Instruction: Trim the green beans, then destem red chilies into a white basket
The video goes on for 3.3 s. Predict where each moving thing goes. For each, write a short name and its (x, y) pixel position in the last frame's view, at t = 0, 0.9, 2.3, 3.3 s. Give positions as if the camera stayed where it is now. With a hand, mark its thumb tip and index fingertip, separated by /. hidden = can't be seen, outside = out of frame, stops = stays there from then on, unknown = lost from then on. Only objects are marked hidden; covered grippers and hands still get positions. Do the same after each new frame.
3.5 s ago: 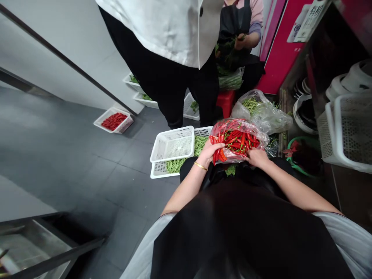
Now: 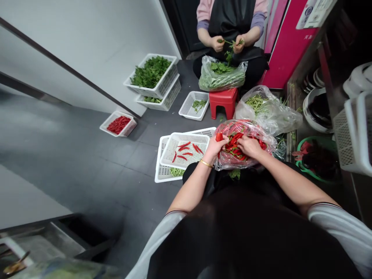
handful of red chilies: (220, 138) (220, 150) (218, 136) (231, 136)
left hand: (230, 138)/(226, 140) (232, 148)/(229, 147) (226, 142)/(224, 134) (234, 141)/(233, 131)

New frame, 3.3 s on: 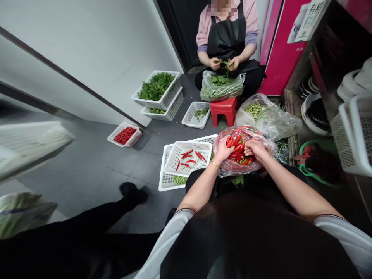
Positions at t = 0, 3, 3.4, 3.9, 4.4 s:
handful of red chilies: (231, 143) (220, 181) (233, 176) (221, 161) (227, 159)
left hand: (234, 147)/(232, 138) (224, 186)/(223, 180) (238, 177)/(240, 170) (228, 159)/(226, 153) (237, 156)/(233, 152)

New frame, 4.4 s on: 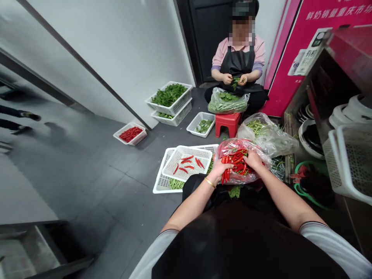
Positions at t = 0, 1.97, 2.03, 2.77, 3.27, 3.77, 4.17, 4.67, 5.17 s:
handful of red chilies: (226, 168) hidden (185, 167) stops
handful of red chilies: hidden hidden hidden hidden hidden hidden (226, 164) (235, 168) (230, 178)
right hand: (244, 157)/(247, 156) (233, 169)/(232, 168) (235, 166)/(235, 166) (246, 165)/(244, 163) (244, 160)/(242, 157) (241, 165)/(241, 165) (251, 164)/(250, 165) (240, 171)/(236, 166) (235, 167)/(238, 176)

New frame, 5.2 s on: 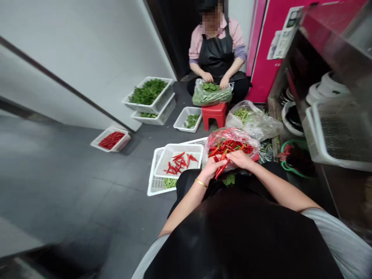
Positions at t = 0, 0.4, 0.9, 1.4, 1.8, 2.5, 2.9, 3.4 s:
handful of red chilies: (221, 164) (225, 163) (216, 166) (225, 150) (216, 153) (178, 162) stops
single red chili: hidden hidden hidden hidden hidden hidden (215, 150) (190, 153)
left hand: (228, 161)/(226, 160) (229, 162)/(227, 160) (214, 161)/(219, 159) (226, 154)/(225, 147) (222, 144)/(218, 140) (218, 160)/(215, 151) (219, 155)/(217, 157) (192, 152)/(194, 152)
right hand: (225, 154)/(229, 162) (225, 149)/(227, 157) (222, 148)/(219, 146) (230, 149)/(232, 147) (226, 135)/(229, 139) (227, 141)/(229, 146) (218, 144)/(224, 148) (232, 146)/(234, 146)

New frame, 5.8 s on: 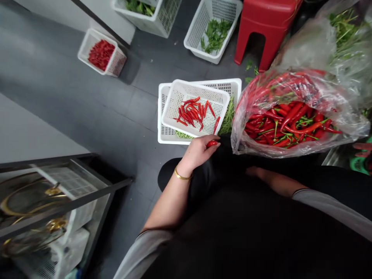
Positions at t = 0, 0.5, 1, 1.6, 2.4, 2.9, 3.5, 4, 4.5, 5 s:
single red chili: (213, 143) (219, 136) (222, 134) (289, 188) hidden hidden hidden hidden hidden hidden
handful of red chilies: hidden hidden hidden hidden (247, 122) (284, 160) (276, 113) (273, 113) (251, 130) (284, 136)
left hand: (219, 143)/(220, 139) (225, 136)/(227, 133) (240, 140)/(234, 144) (319, 210)/(299, 187) (259, 108)/(254, 101) (300, 139)/(288, 138) (272, 115)/(275, 100) (270, 114)/(275, 107) (271, 115)/(261, 114) (296, 121)/(288, 114)

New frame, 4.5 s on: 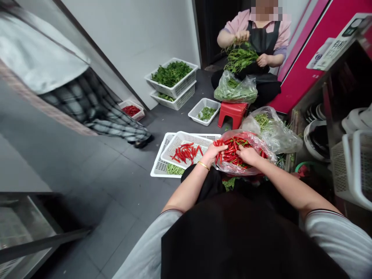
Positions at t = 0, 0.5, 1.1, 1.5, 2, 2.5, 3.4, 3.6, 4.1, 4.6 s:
handful of red chilies: (219, 150) (231, 152) (226, 151) (232, 164) (225, 153) (218, 129) (227, 166) (222, 159) (187, 150) (187, 150)
left hand: (229, 147)/(226, 147) (238, 149)/(236, 147) (237, 151)/(234, 147) (242, 164)/(239, 163) (233, 155)/(231, 151) (223, 137)/(222, 132) (236, 160)/(232, 158) (229, 152)/(227, 151) (214, 140)/(210, 131) (249, 169)/(245, 170)
right hand: (241, 154)/(238, 153) (239, 147)/(241, 149) (243, 140)/(243, 139) (239, 151)/(241, 154) (245, 140)/(246, 141) (245, 138)/(245, 138) (251, 147)/(249, 147) (251, 144)/(248, 143) (248, 139)/(246, 139) (244, 151)/(242, 154)

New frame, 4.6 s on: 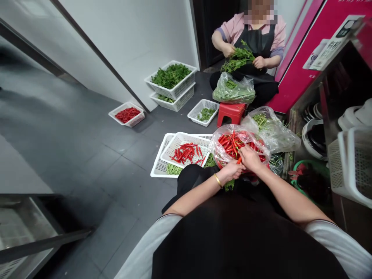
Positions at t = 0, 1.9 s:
handful of red chilies: (239, 160) (230, 152)
left hand: (246, 168)/(242, 169) (238, 145)/(232, 150)
right hand: (240, 150)/(239, 153) (234, 159)/(235, 160)

